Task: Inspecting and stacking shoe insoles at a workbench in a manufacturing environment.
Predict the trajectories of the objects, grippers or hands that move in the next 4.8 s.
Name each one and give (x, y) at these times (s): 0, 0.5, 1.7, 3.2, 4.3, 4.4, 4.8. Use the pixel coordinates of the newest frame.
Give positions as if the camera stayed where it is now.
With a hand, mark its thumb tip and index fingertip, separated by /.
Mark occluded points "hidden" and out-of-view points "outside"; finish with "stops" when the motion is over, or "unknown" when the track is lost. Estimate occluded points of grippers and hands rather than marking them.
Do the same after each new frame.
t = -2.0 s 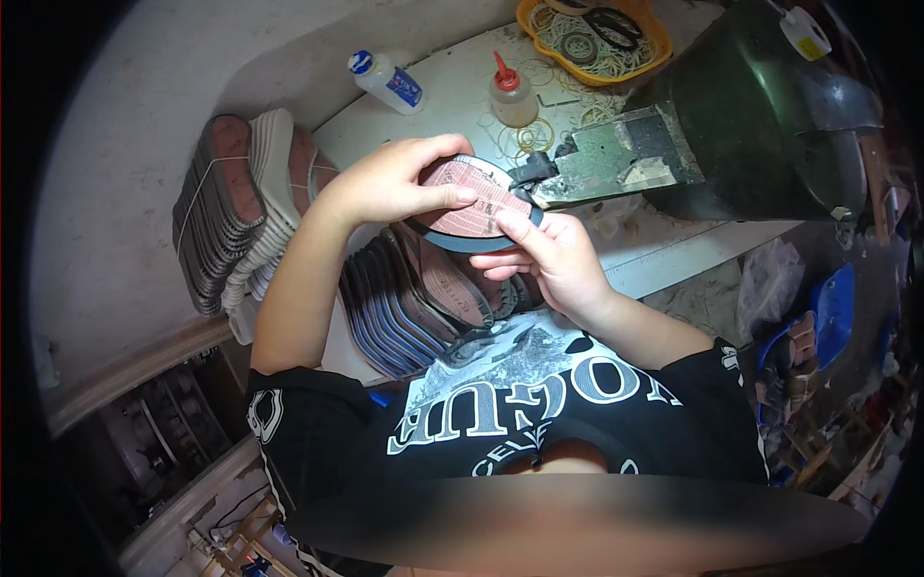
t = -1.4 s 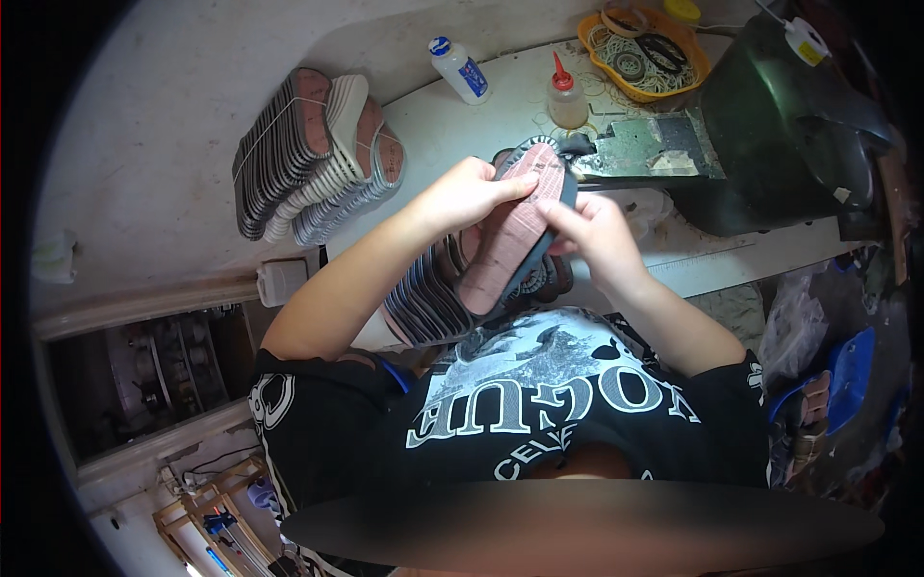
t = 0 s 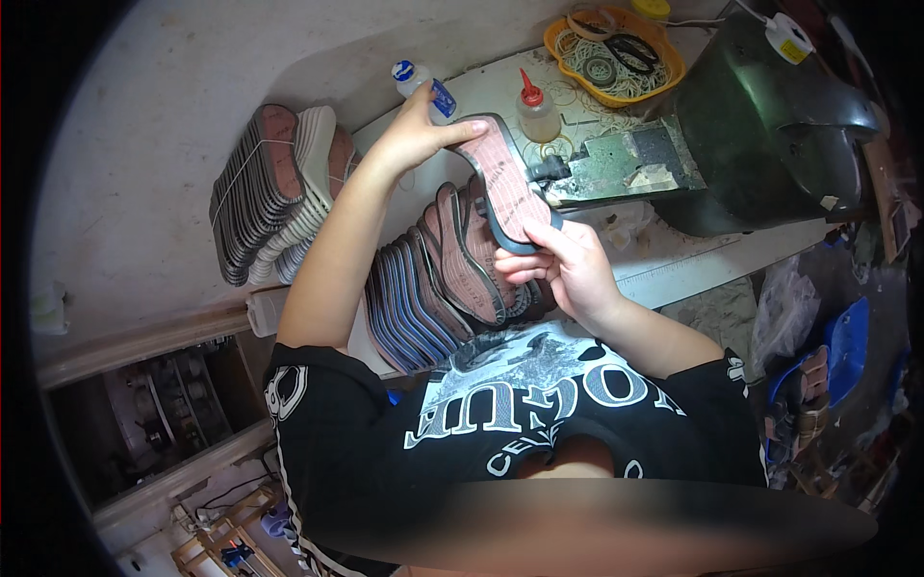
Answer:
pink insole with dark edging: (504, 180) (495, 191) (542, 235) hidden hidden hidden hidden
pink insole with dark edging: hidden hidden hidden (531, 236) (522, 205) (520, 205) (501, 199)
left hand: (486, 124)/(446, 94) (499, 193)/(486, 162) (513, 173)/(483, 212) (532, 241)/(533, 203) (516, 155)/(501, 152) (510, 153)/(491, 152) (513, 145)/(481, 99)
right hand: (537, 222)/(510, 231) (538, 196)/(514, 220) (579, 264)/(568, 267) (540, 277)/(514, 264) (556, 256)/(543, 249) (549, 273)/(537, 273) (526, 243)/(509, 255)

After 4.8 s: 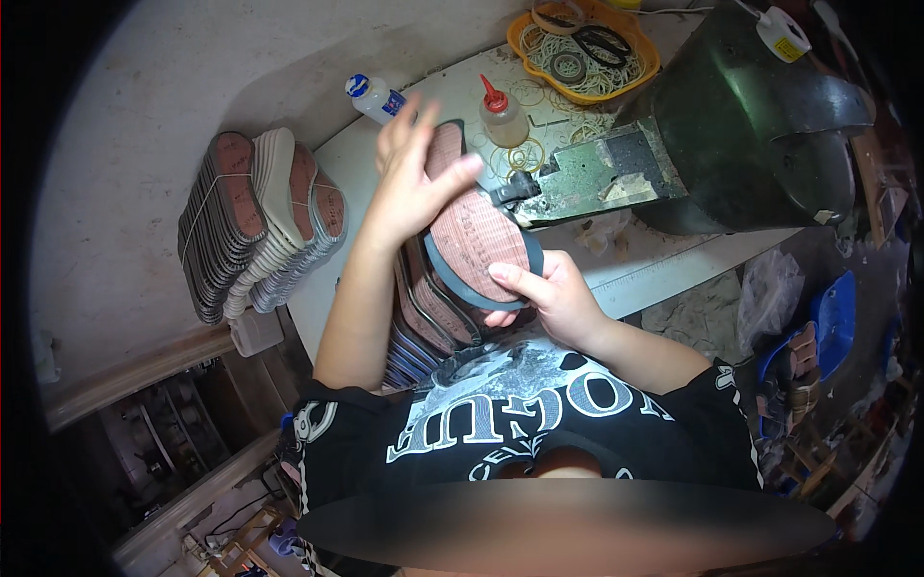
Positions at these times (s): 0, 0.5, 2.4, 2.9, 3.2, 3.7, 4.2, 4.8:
pink insole with dark edging: (469, 224) (457, 222) (503, 252) (475, 195) (473, 206) (424, 268) (513, 294) (487, 242)
left hand: (479, 164)/(442, 113) (468, 234)/(457, 191) (473, 200)/(453, 242) (460, 142)/(440, 94) (474, 204)/(467, 168) (473, 224)/(446, 225) (490, 222)/(468, 260) (421, 162)/(432, 211)
right hand: (498, 270)/(482, 282) (494, 247)/(474, 245) (523, 325)/(517, 330) (494, 247)/(482, 258) (496, 233)/(477, 251) (509, 217)/(489, 235) (523, 281)/(514, 287) (519, 255)/(500, 261)

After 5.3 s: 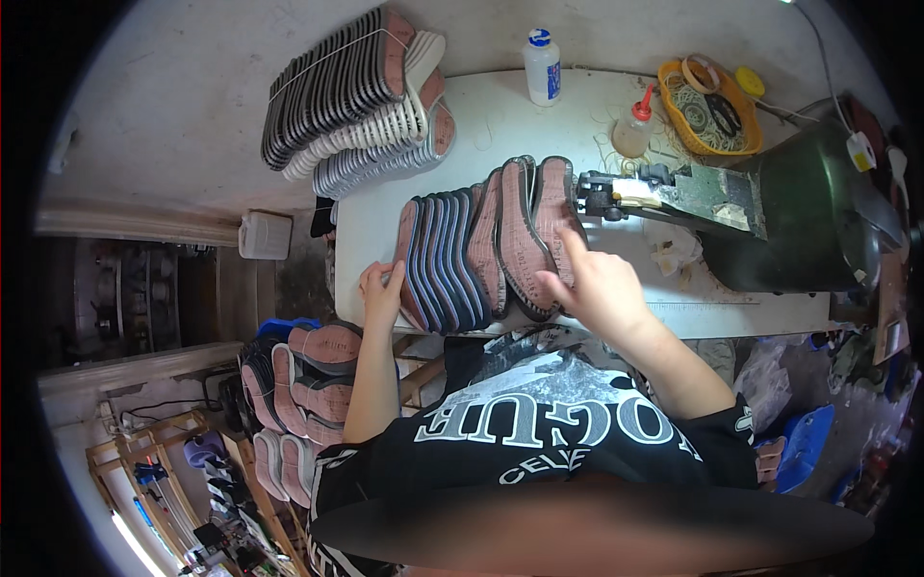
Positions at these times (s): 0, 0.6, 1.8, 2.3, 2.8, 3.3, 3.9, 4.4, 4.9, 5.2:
pink insole with dark edging: (409, 267) (528, 222) (596, 203) (580, 206) (563, 190) (542, 230) (597, 231) (601, 197) (595, 185) (575, 185)
left hand: (392, 269)/(372, 266) (546, 222)/(545, 206) (618, 155)/(595, 146) (609, 196)/(615, 162) (596, 172)/(570, 144) (595, 184)/(560, 200) (609, 189)/(581, 203) (596, 146)/(545, 139) (605, 178)/(594, 145) (603, 183)/(584, 167)
right hand: (547, 281)/(565, 237) (561, 299)/(560, 280) (625, 260)/(605, 261) (611, 221)/(587, 230) (622, 206)/(594, 203) (629, 187)/(608, 194) (628, 213)/(614, 231) (616, 236)/(596, 247) (621, 206)/(596, 207) (631, 205)/(603, 206)

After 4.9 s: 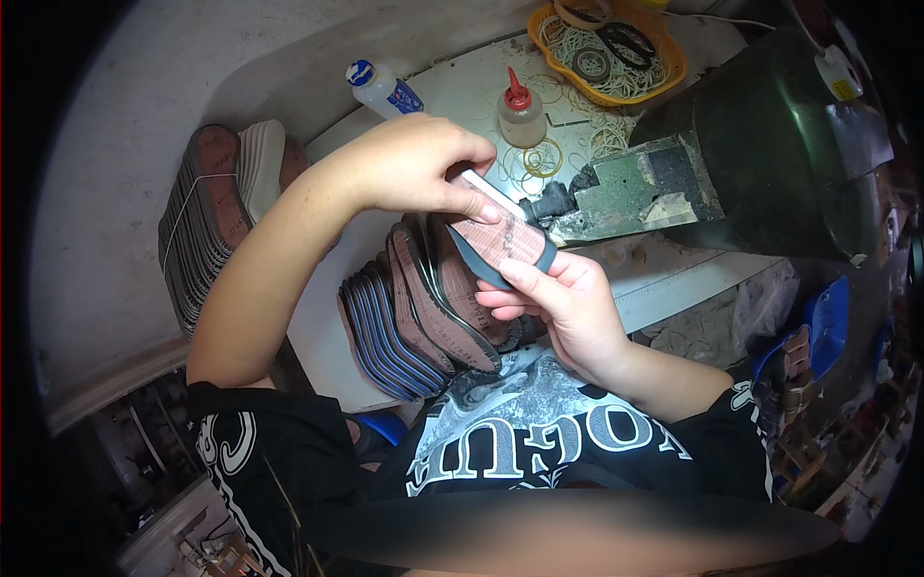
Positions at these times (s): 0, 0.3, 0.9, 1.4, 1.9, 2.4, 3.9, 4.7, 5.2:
pink insole with dark edging: (488, 224) (463, 239) (495, 330) (553, 285) (448, 294) (422, 319) hidden hidden hidden
pink insole with dark edging: hidden hidden hidden hidden hidden (367, 349) (509, 279) (515, 237) (479, 222)
left hand: (490, 223)/(468, 178) (488, 234)/(465, 214) (503, 235)/(483, 266) (517, 215)/(473, 264) (327, 310)/(347, 270) (363, 337)/(321, 339) (538, 298)/(514, 260) (500, 176)/(479, 181) (451, 154)/(452, 173)
right hand: (518, 257)/(492, 262) (530, 250)/(501, 256) (529, 234)/(517, 248) (605, 327)/(585, 325) (505, 319)/(487, 303) (489, 374)/(497, 347) (546, 326)/(548, 324) (552, 304)/(534, 292) (513, 305)/(498, 318)

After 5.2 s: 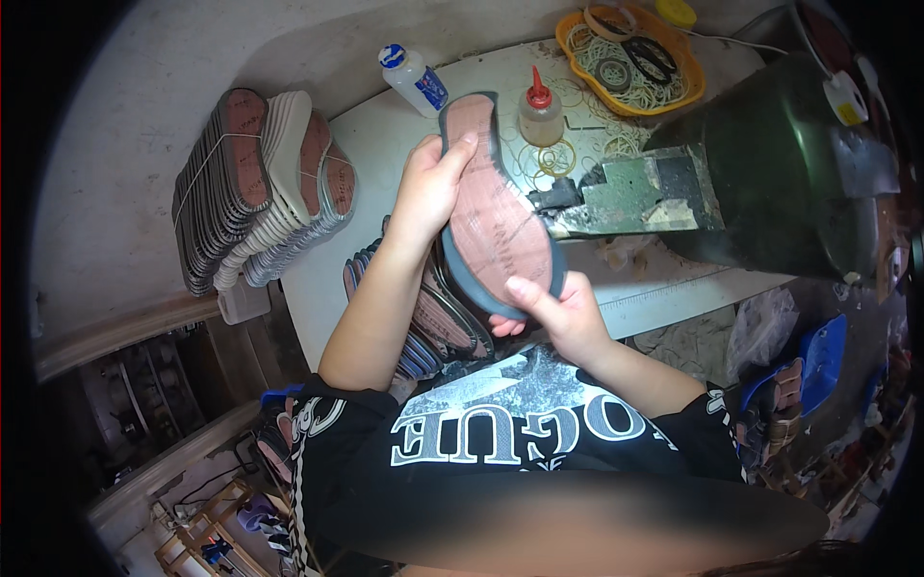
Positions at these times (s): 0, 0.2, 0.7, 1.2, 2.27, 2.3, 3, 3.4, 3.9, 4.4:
pink insole with dark edging: (491, 209) (475, 225) (482, 274) (495, 287) (496, 246) (496, 244) (525, 228) (507, 224) (489, 219) (457, 251)
left hand: (472, 141)/(471, 161) (472, 174)/(479, 163) (487, 266)/(473, 226) (508, 282)/(490, 235) (488, 203)/(488, 187) (487, 195)/(487, 180) (506, 163)/(510, 162) (507, 147)/(461, 103) (493, 213)/(485, 171) (486, 225)/(457, 217)
right hand: (513, 290)/(498, 302) (503, 334)/(496, 330) (566, 299)/(559, 308) (558, 320)/(569, 315) (527, 351)/(511, 337) (525, 342)/(511, 329) (545, 311)/(525, 318) (530, 277)/(509, 290) (525, 253)/(495, 251) (540, 222)/(517, 244)

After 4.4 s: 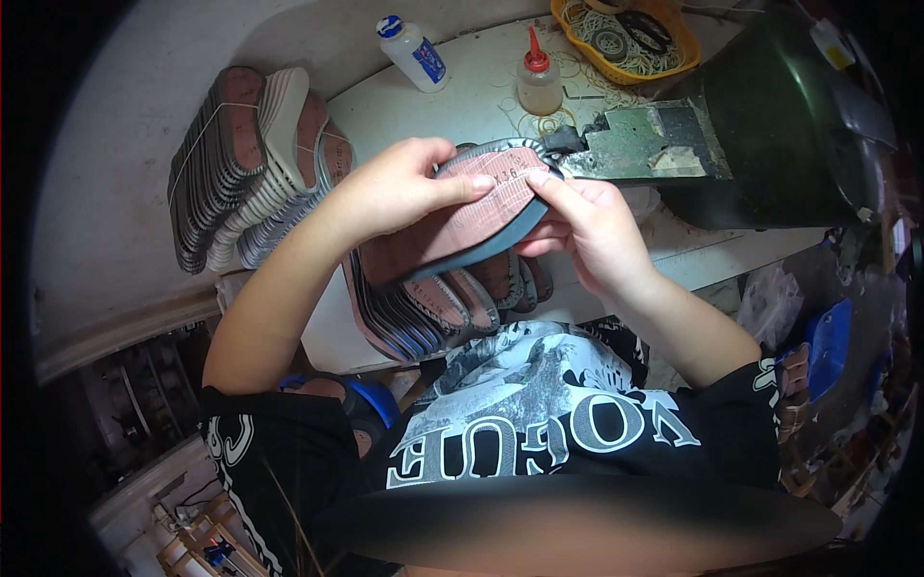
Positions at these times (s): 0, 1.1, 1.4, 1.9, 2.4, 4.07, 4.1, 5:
pink insole with dark edging: (455, 216) (528, 201) (530, 177) (524, 185) (446, 217) (414, 278) (416, 277) (428, 293)
left hand: (485, 184)/(454, 182) (503, 141)/(472, 183) (505, 114)/(445, 100) (529, 184)/(512, 149) (508, 186)/(479, 180) (365, 241)/(395, 237) (365, 242)/(396, 238) (385, 331)/(325, 202)
right hand: (541, 175)/(518, 202) (537, 280)/(530, 287) (534, 229)/(525, 247) (547, 229)/(512, 232) (555, 189)/(521, 205) (487, 347)/(487, 333) (489, 346)/(489, 333) (518, 354)/(485, 324)

